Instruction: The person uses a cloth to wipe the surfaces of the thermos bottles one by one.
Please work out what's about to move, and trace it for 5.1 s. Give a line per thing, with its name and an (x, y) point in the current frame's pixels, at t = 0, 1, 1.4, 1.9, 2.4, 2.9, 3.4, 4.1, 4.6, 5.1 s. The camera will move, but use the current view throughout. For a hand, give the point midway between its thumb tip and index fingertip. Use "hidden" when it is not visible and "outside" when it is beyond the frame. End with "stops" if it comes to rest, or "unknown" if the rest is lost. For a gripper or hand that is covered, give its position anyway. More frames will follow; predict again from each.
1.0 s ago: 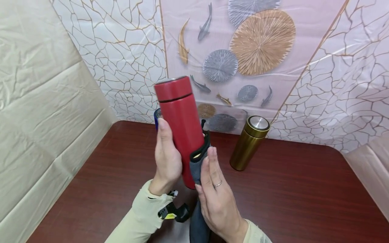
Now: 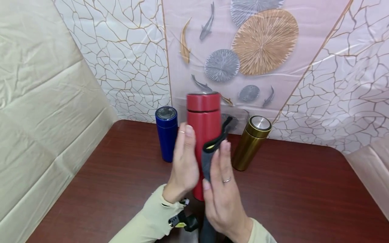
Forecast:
red thermos bottle: (204, 144) (226, 165) (225, 164) (193, 137) (217, 157) (230, 165) (194, 137) (191, 136) (178, 135) (177, 134)
gray and yellow cloth: (208, 169) (231, 166) (231, 166) (196, 172) (222, 166) (239, 163) (196, 171) (212, 173) (196, 175) (190, 170)
left hand: (201, 124) (231, 143) (227, 141) (185, 116) (219, 135) (232, 145) (188, 116) (187, 114) (173, 111) (167, 112)
right hand: (215, 165) (239, 158) (238, 161) (200, 180) (229, 161) (247, 151) (201, 178) (216, 165) (202, 179) (195, 178)

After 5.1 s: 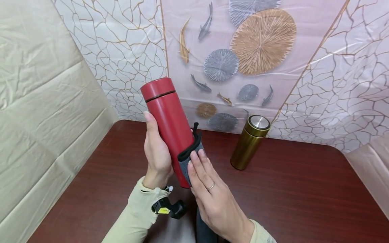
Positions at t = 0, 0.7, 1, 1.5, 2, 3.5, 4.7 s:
red thermos bottle: (176, 133) (231, 174) (221, 166) (187, 140) (209, 157) (199, 143) (200, 146)
gray and yellow cloth: (189, 169) (239, 178) (228, 166) (193, 172) (214, 166) (199, 171) (203, 172)
left hand: (166, 112) (234, 149) (223, 140) (180, 116) (212, 131) (195, 122) (198, 122)
right hand: (194, 176) (248, 142) (234, 152) (197, 179) (221, 160) (204, 173) (208, 172)

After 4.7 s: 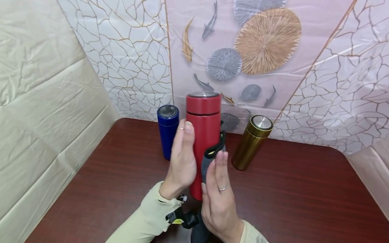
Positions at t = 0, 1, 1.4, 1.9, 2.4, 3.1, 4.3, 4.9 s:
red thermos bottle: (203, 145) (189, 140) (182, 137) (215, 164) (222, 168) (193, 143) (198, 145) (204, 153)
gray and yellow cloth: (206, 172) (207, 174) (192, 169) (221, 166) (228, 166) (196, 174) (200, 171) (208, 170)
left hand: (201, 122) (184, 111) (171, 111) (217, 133) (224, 139) (186, 116) (193, 121) (203, 124)
right hand: (211, 171) (212, 176) (194, 181) (225, 164) (233, 159) (197, 181) (204, 176) (212, 171)

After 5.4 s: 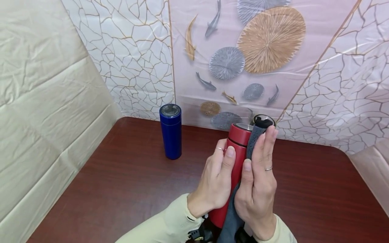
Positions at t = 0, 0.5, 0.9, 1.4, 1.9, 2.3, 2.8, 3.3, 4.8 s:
red thermos bottle: (234, 175) (209, 154) (192, 141) (208, 149) (230, 156) (226, 160) (236, 172) (237, 168) (231, 171)
gray and yellow cloth: (243, 179) (214, 169) (198, 172) (227, 181) (265, 170) (260, 160) (262, 164) (278, 170) (260, 179)
left hand: (239, 146) (210, 125) (184, 114) (208, 128) (241, 152) (242, 155) (253, 168) (252, 164) (255, 168)
right hand: (255, 147) (219, 167) (202, 178) (241, 147) (292, 143) (270, 165) (263, 170) (275, 170) (260, 173)

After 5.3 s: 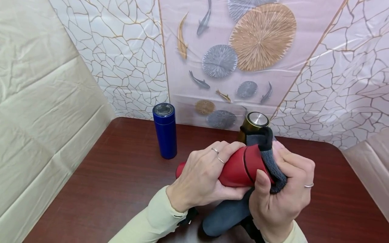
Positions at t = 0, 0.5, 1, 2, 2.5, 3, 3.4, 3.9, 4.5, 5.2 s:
red thermos bottle: (227, 169) (227, 171) (228, 169) (228, 169) (229, 167) (227, 164) (207, 141) (190, 131) (197, 135) (185, 126)
gray and yellow cloth: (272, 170) (257, 176) (274, 170) (273, 172) (270, 172) (267, 172) (252, 190) (242, 193) (244, 199) (243, 179)
left hand: (250, 165) (249, 167) (249, 166) (249, 166) (247, 162) (245, 158) (213, 130) (178, 117) (190, 117) (190, 118)
right hand: (271, 159) (261, 170) (270, 158) (270, 153) unknown

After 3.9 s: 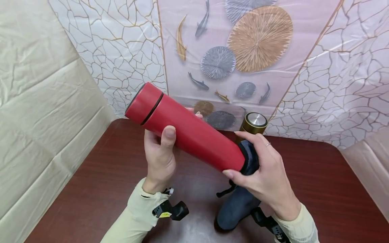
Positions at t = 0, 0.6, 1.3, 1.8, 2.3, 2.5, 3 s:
gray and yellow cloth: (241, 192) (242, 199) (242, 178) (242, 167) (251, 165) (240, 182) (248, 174)
left hand: (176, 117) (189, 118) (189, 119) (190, 122) (181, 119) stops
right hand: (233, 149) (231, 156) (271, 135) (270, 137) (289, 127) (267, 131) (268, 134)

